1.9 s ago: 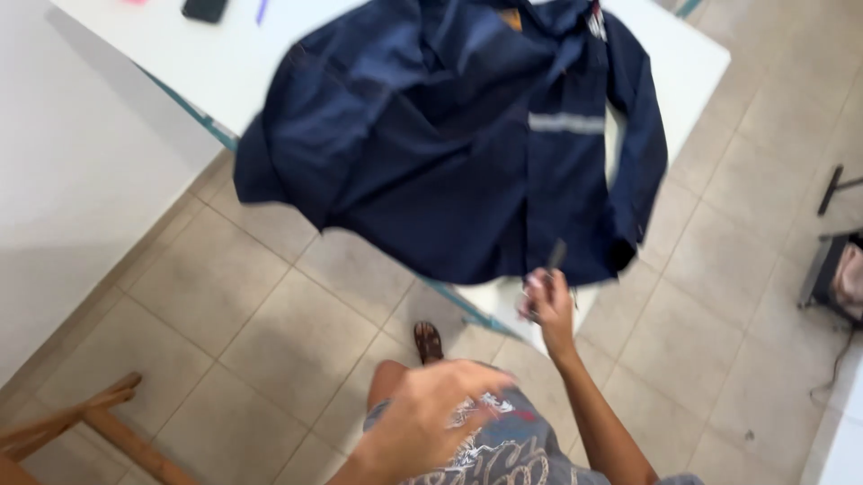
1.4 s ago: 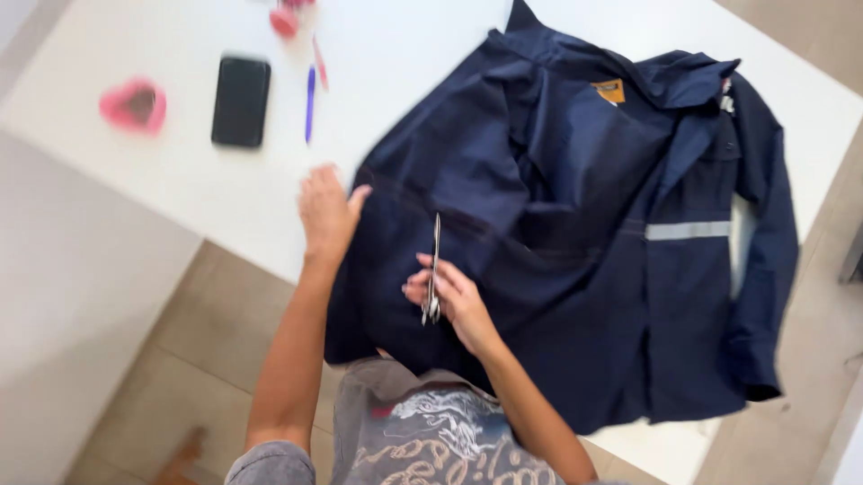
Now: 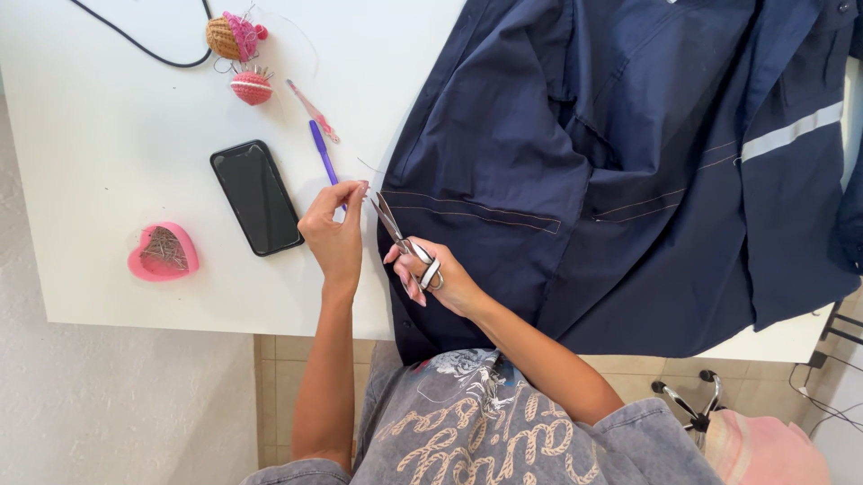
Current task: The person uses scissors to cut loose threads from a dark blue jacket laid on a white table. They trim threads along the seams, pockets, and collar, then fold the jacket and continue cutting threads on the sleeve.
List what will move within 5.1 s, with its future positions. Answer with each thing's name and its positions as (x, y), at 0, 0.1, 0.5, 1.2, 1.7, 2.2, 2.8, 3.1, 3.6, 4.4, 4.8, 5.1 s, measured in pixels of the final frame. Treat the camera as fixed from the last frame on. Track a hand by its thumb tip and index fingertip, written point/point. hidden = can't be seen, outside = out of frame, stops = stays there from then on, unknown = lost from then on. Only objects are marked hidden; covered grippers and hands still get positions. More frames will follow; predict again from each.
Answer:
metal scissors with white handles: (406, 244) (406, 240) (400, 246) (569, 319) (540, 306) (545, 291) (567, 275) (605, 268) (679, 301) (784, 307) outside outside
dark blue jacket: (614, 168) (614, 168) (614, 168) (662, 207) (662, 215) (664, 208) (680, 207) (680, 207) (658, 231) (556, 190) (722, 206) (639, 174)
left hand: (364, 184)/(363, 187) (367, 184)/(366, 188) (363, 175)/(362, 185) (529, 223)/(523, 223) (508, 235)/(503, 235) (526, 234)/(519, 234) (525, 254)/(518, 258) (332, 334)/(323, 336) (493, 347)/(490, 304) (730, 233)/(799, 217) outside (843, 139)/(860, 127)
right hand: (399, 253)/(388, 254) (398, 248)/(388, 248) (376, 280)/(401, 250) (533, 326)/(549, 326) (518, 341)/(516, 328) (526, 314)/(527, 301) (544, 293)/(548, 288) (568, 278)/(580, 275) (657, 295)/(669, 288) (779, 307)/(793, 309) outside (846, 360)/(861, 366)

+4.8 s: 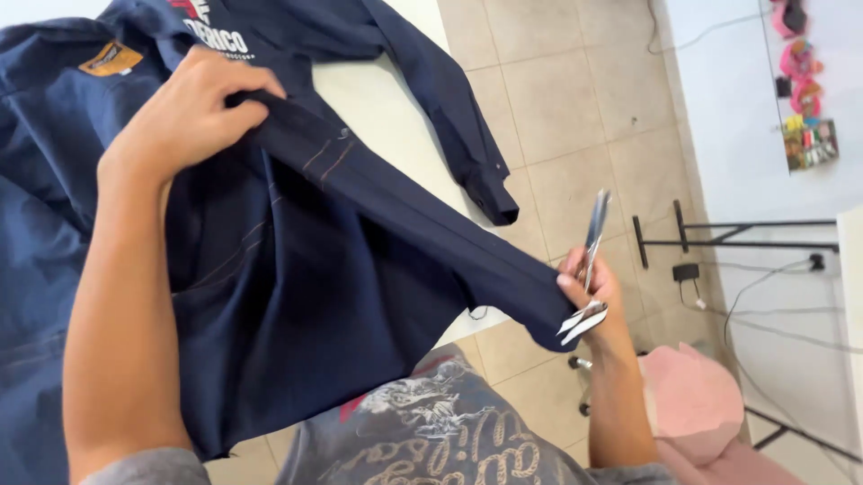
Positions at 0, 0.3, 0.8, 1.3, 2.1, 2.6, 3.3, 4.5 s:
metal scissors with white handles: (589, 269) (542, 301) (515, 287) (432, 252) (457, 264) (460, 260) (399, 165) (326, 163)
dark blue jacket: (256, 222) (229, 215) (228, 243) (224, 245) (224, 245) (224, 245) (224, 245) (188, 226)
left hand: (255, 108)/(284, 98) (349, 120)/(363, 105) (385, 244)/(371, 244) (382, 252)/(385, 257) (377, 239)/(375, 249) (386, 237)/(380, 242) (214, 484)/(194, 476) (253, 117)/(243, 133)
right hand: (556, 278)/(570, 275) (517, 299)/(531, 299) (503, 286)/(514, 273) (424, 273)/(421, 269) (440, 281)/(441, 274) (440, 269)/(442, 262) (377, 151)/(392, 137) (316, 185)/(312, 180)

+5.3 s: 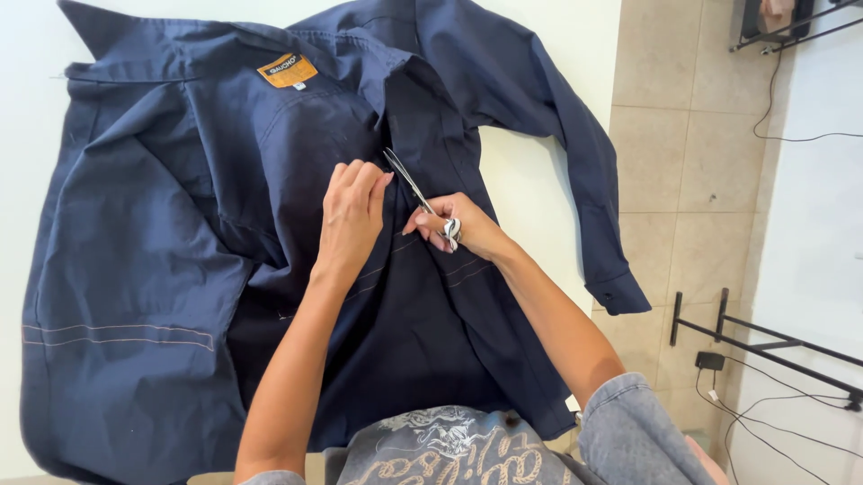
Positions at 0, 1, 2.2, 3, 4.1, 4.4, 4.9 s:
metal scissors with white handles: (426, 205) (496, 202) (483, 215) (486, 215) (484, 201) (486, 213) (472, 173)
dark blue jacket: (303, 242) (344, 230) (339, 234) stops
left hand: (388, 173)/(379, 190) (434, 171)/(435, 182) (457, 141)/(450, 138) (458, 146)/(463, 142) (451, 171)/(438, 176) (453, 162)/(437, 165) (422, 129)/(411, 147)
right hand: (411, 219)/(411, 232) (474, 205)/(469, 199) (470, 219)/(459, 227) (474, 218)/(461, 225) (471, 204)/(460, 216) (476, 214)/(462, 229) (452, 183)/(447, 196)

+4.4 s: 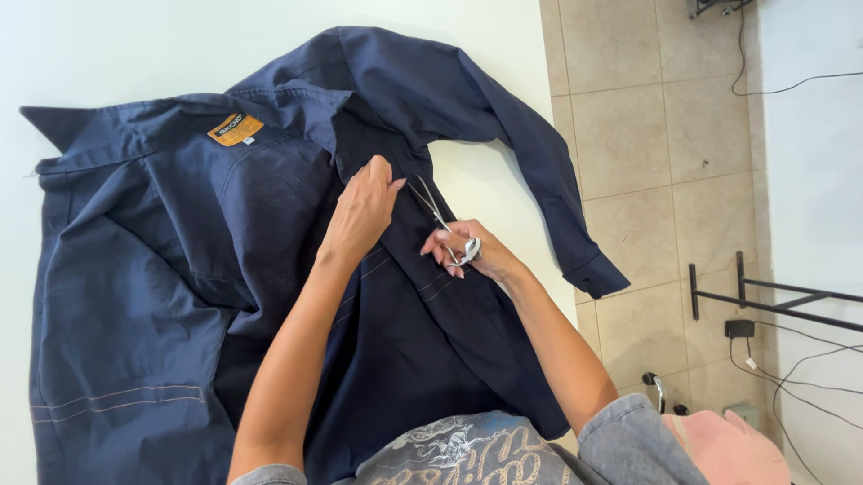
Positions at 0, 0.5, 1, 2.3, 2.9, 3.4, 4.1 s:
metal scissors with white handles: (444, 225) (419, 190) (417, 160) (458, 351) (415, 401) (443, 393) (439, 395)
dark blue jacket: (297, 276) (297, 276) (292, 281) (270, 366) (254, 387) (251, 402) (252, 403)
left hand: (402, 183)/(387, 189) (360, 159)/(353, 178) (347, 167)/(340, 187) (325, 367)/(314, 376) (333, 428)/(331, 426) (359, 468)/(349, 448) (310, 435)/(313, 443)
right hand: (433, 228)/(425, 245) (402, 203)/(402, 216) (400, 183)/(404, 178) (431, 365)/(454, 355) (402, 415)/(404, 395) (418, 418)/(428, 403) (418, 417)/(423, 400)

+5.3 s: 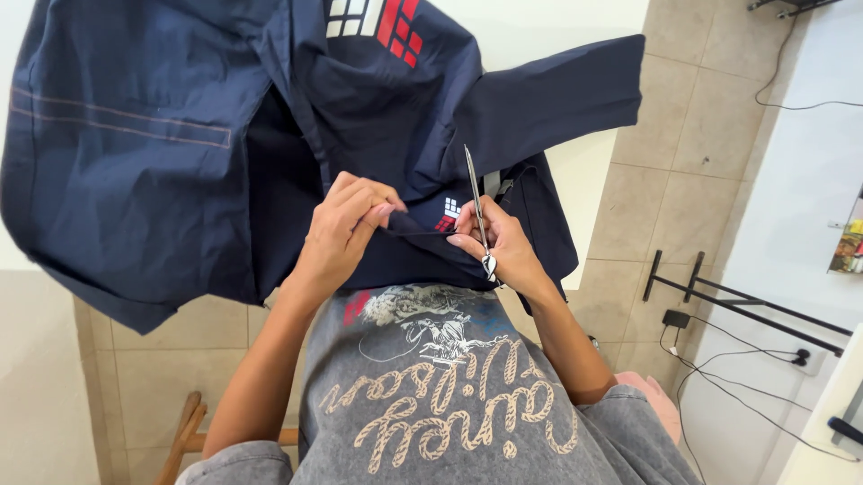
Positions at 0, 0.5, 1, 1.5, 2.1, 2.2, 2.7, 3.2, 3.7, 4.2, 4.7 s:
metal scissors with white handles: (480, 218) (485, 225) (512, 213) (439, 232) (449, 210) (449, 211) (450, 214) (439, 219) (498, 210) (504, 214) (511, 208)
left hand: (391, 203)/(387, 226) (374, 260)/(347, 255) (439, 150)/(419, 159) (420, 153)/(396, 159) (416, 217)/(419, 213) (418, 227)/(424, 216) (406, 172)/(404, 166) (398, 180)/(395, 180) (454, 214)/(461, 208) (472, 218)/(468, 210) (454, 205)/(453, 203)
right hand: (451, 237)/(459, 222) (452, 241)/(461, 225) (478, 228)/(488, 213) (431, 249)/(414, 247) (433, 228)/(427, 225) (433, 227)/(427, 222) (434, 235)/(429, 231) (426, 241)/(425, 241) (472, 222)/(492, 218) (480, 228)/(496, 213) (481, 223)/(500, 208)

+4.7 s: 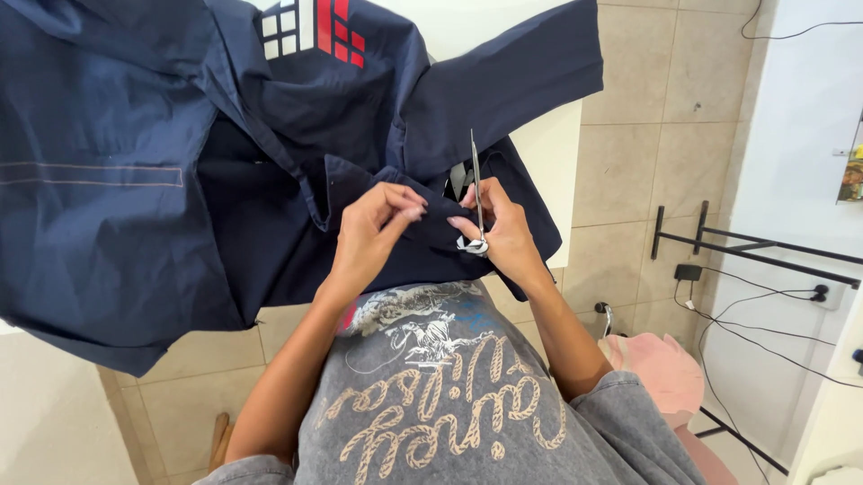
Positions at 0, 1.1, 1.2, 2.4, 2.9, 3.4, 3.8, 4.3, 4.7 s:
metal scissors with white handles: (479, 201) (446, 235) (447, 230) (426, 319) (485, 320) (748, 328) outside (857, 302) outside
bunch of thread scraps: hidden (397, 209) (400, 214) (211, 339) (460, 332) (737, 298) outside hidden hidden
left hand: (419, 208)/(417, 206) (398, 204)/(393, 205) (400, 210)/(398, 211) (211, 340)/(206, 348) (469, 332)/(461, 320) (755, 302)/(758, 286) outside outside outside
right hand: (451, 220)/(467, 202) (442, 258)/(434, 252) (439, 256)/(434, 248) (415, 307)/(421, 306) (446, 333)/(474, 323) (721, 305)/(740, 309) (855, 267)/outside outside/(862, 291) outside

